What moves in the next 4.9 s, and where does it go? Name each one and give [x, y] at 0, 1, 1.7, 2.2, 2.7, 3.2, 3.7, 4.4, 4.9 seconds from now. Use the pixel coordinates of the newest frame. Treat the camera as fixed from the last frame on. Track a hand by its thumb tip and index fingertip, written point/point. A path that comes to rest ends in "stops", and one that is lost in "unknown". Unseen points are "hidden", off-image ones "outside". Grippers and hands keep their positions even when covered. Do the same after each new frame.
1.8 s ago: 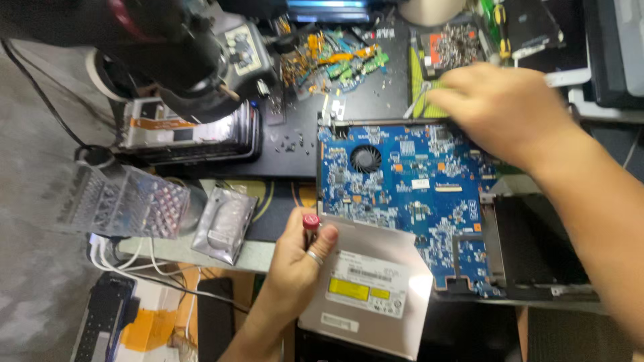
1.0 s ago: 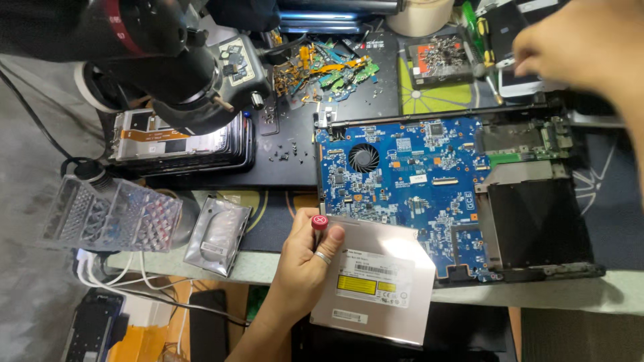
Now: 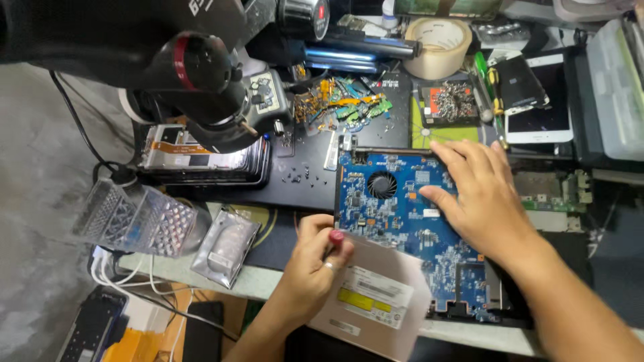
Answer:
silver laptop optical drive: [369, 297] [461, 182] [476, 167] [486, 164] [464, 166] [444, 154] [477, 161] [446, 133] [443, 137]
red-capped precision screwdriver: [331, 246] [374, 144] [372, 154] [383, 136] [366, 123] [409, 198] [380, 208] [364, 140] [365, 142]
left hand: [349, 243]/[347, 245] [381, 118]/[403, 133] [364, 106]/[397, 121] [375, 114]/[382, 125] [380, 124]/[379, 113] [438, 205]/[441, 167] [415, 184]/[419, 167] [391, 129]/[400, 130] [392, 130]/[399, 132]
right hand: [423, 195]/[437, 148] [490, 173]/[486, 147] [508, 158]/[503, 127] [517, 155]/[508, 126] [508, 163]/[523, 139] [486, 176]/[511, 173] [508, 167]/[507, 133] [485, 169]/[477, 164] [484, 169]/[476, 155]

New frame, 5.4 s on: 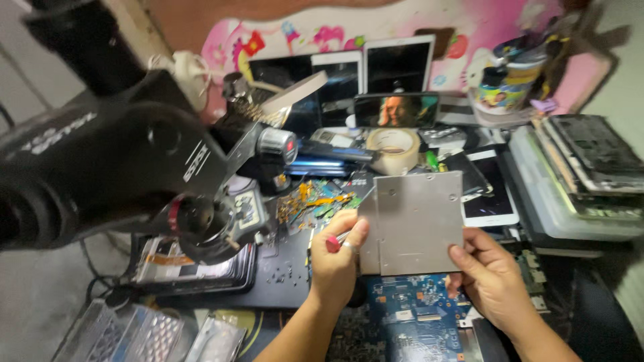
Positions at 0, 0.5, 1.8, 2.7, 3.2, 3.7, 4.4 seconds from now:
silver laptop optical drive: [412, 224] [411, 239] [432, 282] [425, 311] [423, 313] [421, 315] [419, 316]
red-capped precision screwdriver: [340, 239] [339, 256] [407, 305] [370, 279] [372, 275] [350, 263] [360, 260]
left hand: [365, 221]/[368, 228] [367, 236]/[365, 226] [411, 327]/[412, 309] [377, 271]/[381, 251] [370, 274]/[382, 249] [364, 268]/[329, 236] [368, 264]/[358, 246]
right hand: [457, 248]/[447, 237] [451, 247]/[437, 244] [517, 239]/[440, 237] [436, 272]/[440, 251] outside/[395, 293] outside/[394, 304] outside/[391, 304]

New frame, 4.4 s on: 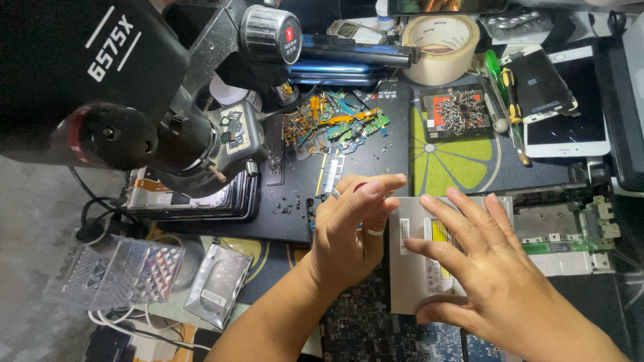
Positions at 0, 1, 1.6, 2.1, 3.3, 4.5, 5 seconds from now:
silver laptop optical drive: [443, 254] [443, 254] [454, 266] [452, 265] [452, 268] [459, 267] [458, 269]
red-capped precision screwdriver: [380, 194] [404, 190] [410, 205] [410, 195] [401, 209] [415, 215] [399, 199]
left hand: [390, 198]/[379, 179] [386, 215]/[416, 185] [398, 228]/[429, 204] [403, 214]/[422, 185] [408, 219]/[408, 203] [415, 228]/[426, 212] [403, 215]/[407, 196]
right hand: [419, 316]/[411, 241] [418, 315]/[413, 244] [419, 286]/[431, 223] [417, 279]/[426, 203] [414, 281]/[425, 206] [418, 254]/[426, 211] [411, 222]/[417, 202]

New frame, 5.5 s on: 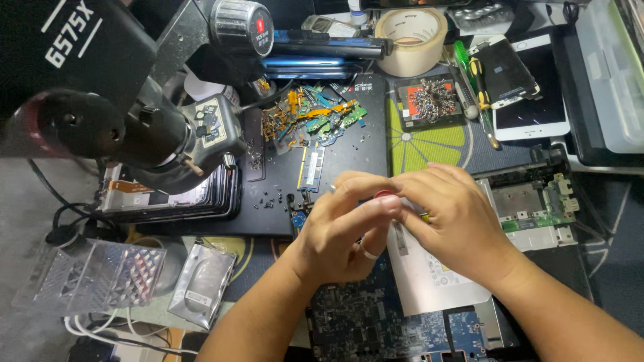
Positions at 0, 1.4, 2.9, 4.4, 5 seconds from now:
silver laptop optical drive: [436, 253] [437, 250] [442, 245] [420, 242] [423, 235]
red-capped precision screwdriver: [388, 201] [380, 185] [376, 196] [334, 157] [342, 175]
left hand: [388, 217]/[391, 196] [389, 207]/[358, 160] [385, 210]/[357, 158] [352, 167]/[299, 137] [358, 184]/[332, 162]
right hand: [394, 210]/[390, 188] [415, 184]/[412, 176] [369, 307]/[413, 238] [438, 306]/[397, 249] [388, 259]/[384, 204]

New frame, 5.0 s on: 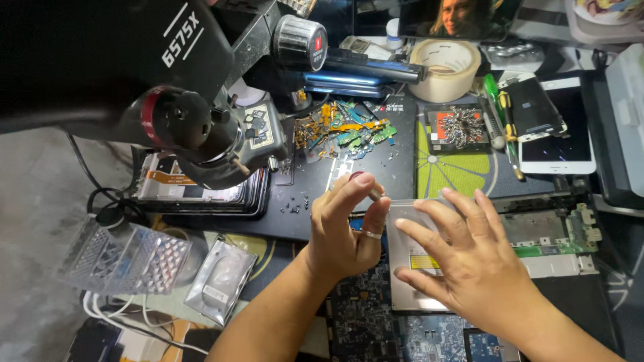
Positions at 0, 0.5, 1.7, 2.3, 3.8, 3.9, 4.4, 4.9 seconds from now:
red-capped precision screwdriver: [370, 189] [394, 204] [409, 191] [396, 195] [397, 205] [393, 201] [370, 194] [399, 214]
left hand: [383, 199]/[364, 176] [388, 220]/[406, 204] [401, 208]/[423, 185] [395, 216]/[403, 195] [400, 218]/[407, 200] [395, 220]/[402, 197] [390, 203]/[369, 186] [406, 224]/[390, 176]
right hand: [403, 277]/[404, 222] [399, 276]/[405, 219] [395, 276]/[400, 219] [388, 280]/[396, 223] [400, 230]/[402, 197] [399, 226]/[402, 197] [397, 224]/[403, 199] [428, 197]/[429, 190]

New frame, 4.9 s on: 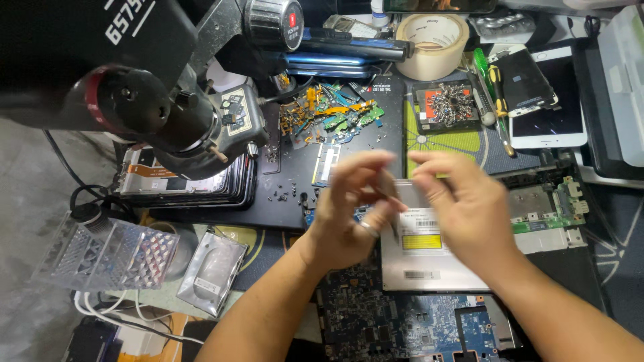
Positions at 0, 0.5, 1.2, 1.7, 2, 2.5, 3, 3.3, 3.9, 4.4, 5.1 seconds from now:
red-capped precision screwdriver: [388, 196] [403, 208] [402, 210] [397, 208] [405, 167] [468, 161] [480, 176] [491, 200] [489, 188] [487, 188] [495, 189]
left hand: [396, 206]/[377, 158] [411, 212]/[409, 154] [410, 214]/[406, 159] [403, 214]/[397, 159] [415, 187]/[408, 138] [455, 176]/[485, 134] [457, 187]/[501, 141] [465, 220]/[534, 158] [488, 192]/[533, 145] [477, 186]/[537, 162] [479, 191]/[534, 159]
right hand: [419, 178]/[419, 171] [462, 138]/[458, 131] [456, 125]/[456, 116] [446, 231]/[465, 191] [437, 229]/[460, 188] [431, 228]/[454, 187] [428, 229]/[456, 187] [430, 228]/[470, 211] [433, 228]/[461, 193] [431, 229]/[464, 203] [430, 230]/[466, 201]

